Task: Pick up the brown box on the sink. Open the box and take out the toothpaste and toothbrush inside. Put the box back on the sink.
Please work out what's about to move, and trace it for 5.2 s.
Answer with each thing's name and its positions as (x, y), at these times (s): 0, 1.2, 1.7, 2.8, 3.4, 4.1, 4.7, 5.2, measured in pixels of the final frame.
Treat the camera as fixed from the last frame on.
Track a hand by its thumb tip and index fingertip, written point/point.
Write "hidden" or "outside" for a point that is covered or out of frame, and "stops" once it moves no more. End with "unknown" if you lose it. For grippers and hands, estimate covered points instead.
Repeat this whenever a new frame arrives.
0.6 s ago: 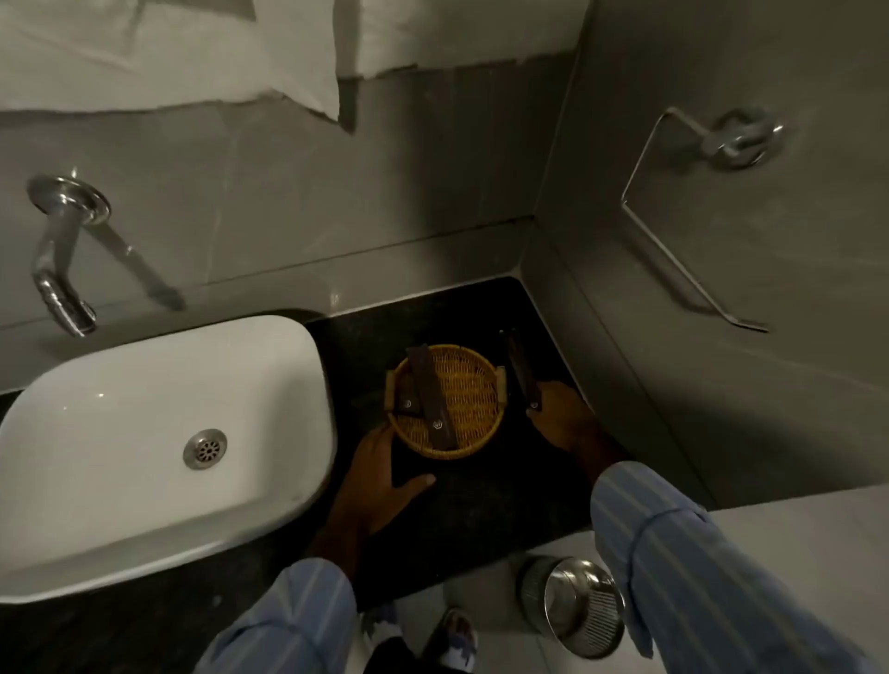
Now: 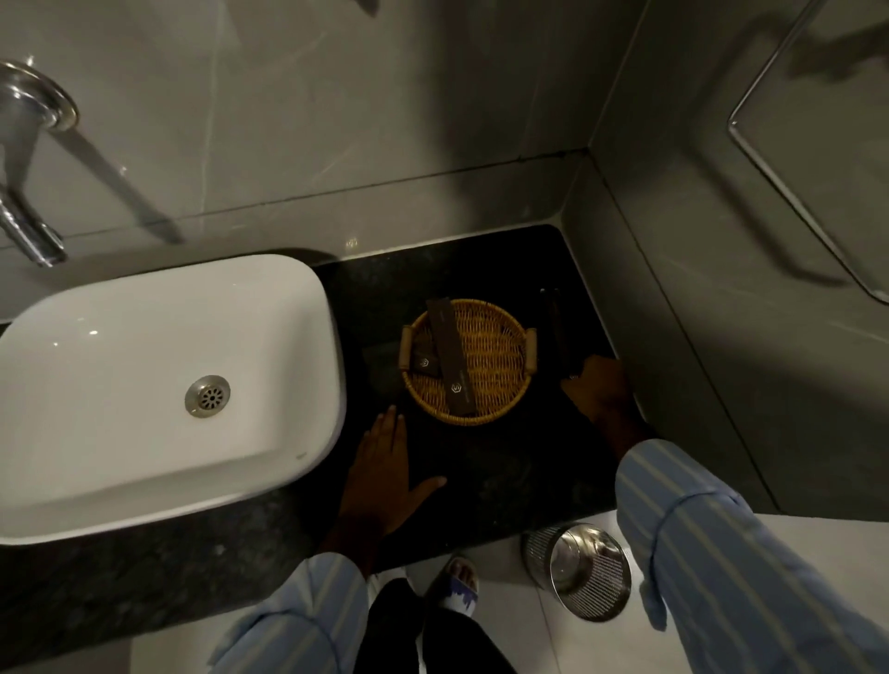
long brown box: (560, 338) (650, 169) outside outside hidden hidden (766, 259) (686, 564)
small red and blue toothpaste tube: hidden hidden hidden hidden outside (482, 61) (535, 297) (577, 525)
white toothbrush: hidden hidden hidden hidden hidden outside (558, 240) (604, 491)
left hand: (447, 474)/(399, 411) (524, 24)/(516, 44) outside outside outside (491, 48)/(485, 60) (543, 299)/(537, 306) (583, 529)/(573, 505)
right hand: (567, 381)/(579, 381) (629, 256)/(641, 215) (737, 158)/(742, 104) outside outside unknown

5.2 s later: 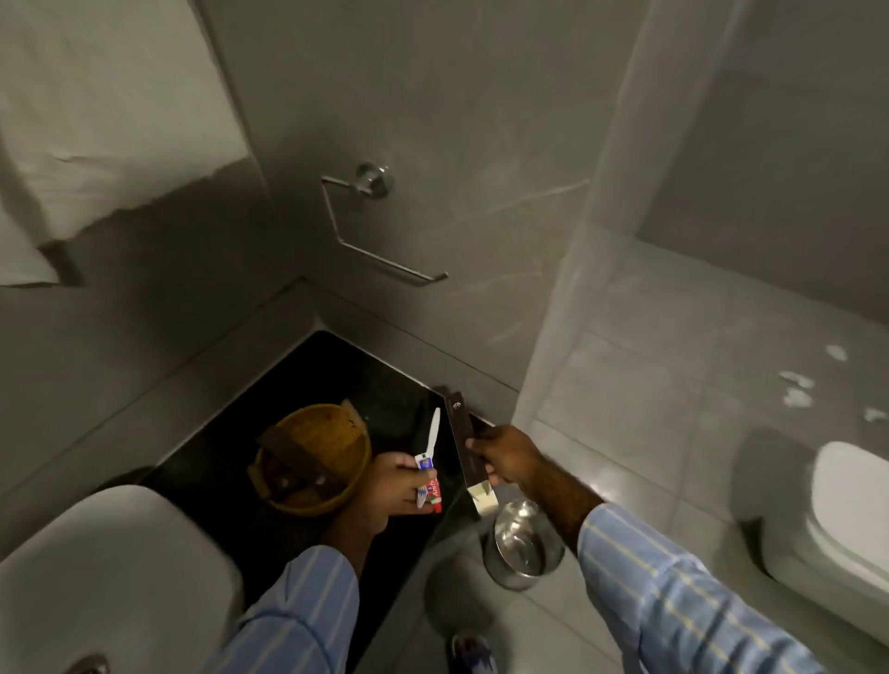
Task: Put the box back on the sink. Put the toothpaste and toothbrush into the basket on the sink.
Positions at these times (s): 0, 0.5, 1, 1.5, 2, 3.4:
long brown box: (465, 445) (562, 522) (570, 515) (549, 518) (518, 523) hidden
small red and blue toothpaste tube: (431, 484) (512, 534) (511, 532) (504, 499) (428, 435) (329, 433)
white toothbrush: (429, 452) (519, 503) (518, 504) (507, 471) (397, 424) (311, 435)
left hand: (433, 482)/(423, 475) (519, 528)/(513, 523) (517, 527)/(514, 519) (506, 495)/(503, 491) (395, 443)/(389, 436) (296, 414)/(287, 406)
right hand: (469, 443)/(470, 449) (564, 517)/(564, 533) (568, 517)/(569, 524) (511, 512)/(500, 508) (439, 440)/(432, 436) (317, 412)/(321, 412)

